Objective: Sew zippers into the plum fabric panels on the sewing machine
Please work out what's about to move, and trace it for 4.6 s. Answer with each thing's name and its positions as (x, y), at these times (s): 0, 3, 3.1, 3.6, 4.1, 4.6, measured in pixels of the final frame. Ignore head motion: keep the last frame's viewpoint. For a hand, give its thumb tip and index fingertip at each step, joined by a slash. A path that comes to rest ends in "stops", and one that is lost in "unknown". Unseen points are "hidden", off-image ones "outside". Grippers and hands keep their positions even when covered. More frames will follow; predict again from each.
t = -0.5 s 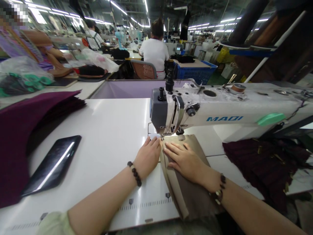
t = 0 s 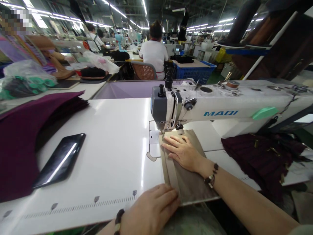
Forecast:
tan lining fabric piece: (186, 170) (191, 165) (191, 165) (191, 165) (186, 170) (193, 181)
plum zipper with brass pull: hidden outside (242, 143) (169, 168) (168, 168) (173, 178)
right hand: (170, 154)/(162, 145) (293, 140)/(286, 137) (240, 149)/(234, 147) (176, 173)/(167, 175) (167, 149)/(164, 145) (173, 162)/(167, 150)

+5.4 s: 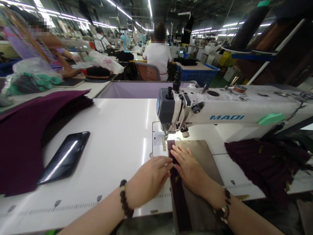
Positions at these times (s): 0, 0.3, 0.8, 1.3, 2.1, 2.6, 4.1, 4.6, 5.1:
tan lining fabric piece: (197, 181) (195, 180) (192, 173) (192, 172) (194, 176) (192, 174) (185, 152) stops
plum zipper with brass pull: (177, 180) (177, 178) (174, 170) (175, 171) (178, 175) (176, 172) (165, 168) stops
plum fabric panel with slit: (28, 127) (28, 127) (28, 127) (28, 127) (28, 127) (28, 127) (28, 127) outside (46, 151)
left hand: (170, 172)/(176, 168) (168, 156)/(172, 150) (167, 154)/(169, 145) (167, 156)/(170, 147) (183, 219)/(186, 209) (183, 219)/(185, 212) (46, 141)/(38, 132) (24, 134)/(19, 128) unknown
right hand: (177, 164)/(170, 152) (177, 163)/(169, 151) (174, 157)/(167, 146) (174, 157)/(168, 145) (174, 157)/(168, 146) (175, 157)/(168, 146) (173, 160)/(167, 147) stops

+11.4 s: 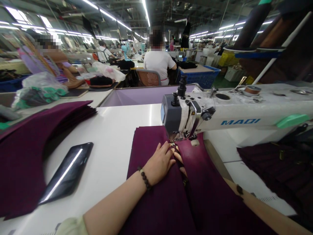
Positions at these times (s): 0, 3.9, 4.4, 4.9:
plum fabric panel with slit: (179, 186) (190, 216) (190, 214) (190, 211)
left hand: (175, 160)/(177, 150) (184, 232)/(196, 208) outside/(199, 214) outside/(199, 216)

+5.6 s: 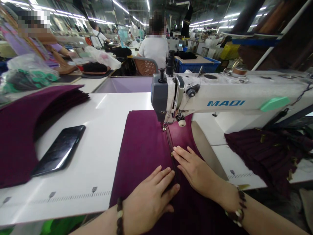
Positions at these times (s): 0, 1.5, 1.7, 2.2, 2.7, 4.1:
tan lining fabric piece: (206, 147) (196, 130) (195, 128) (195, 126) (195, 127) (197, 128)
plum zipper with brass pull: (172, 151) (168, 136) (168, 134) stops
plum fabric panel with slit: (171, 178) (160, 156) (159, 152) (159, 148) stops
left hand: (177, 210)/(181, 186) (165, 159)/(170, 150) (165, 154)/(170, 146) (165, 156)/(168, 143) (169, 163)/(169, 142) (168, 163)/(170, 145)
right hand: (181, 164)/(171, 154) (171, 136)/(167, 128) (171, 132)/(166, 127) (169, 132)/(168, 131) (167, 134)/(166, 133) (169, 132)/(167, 134)

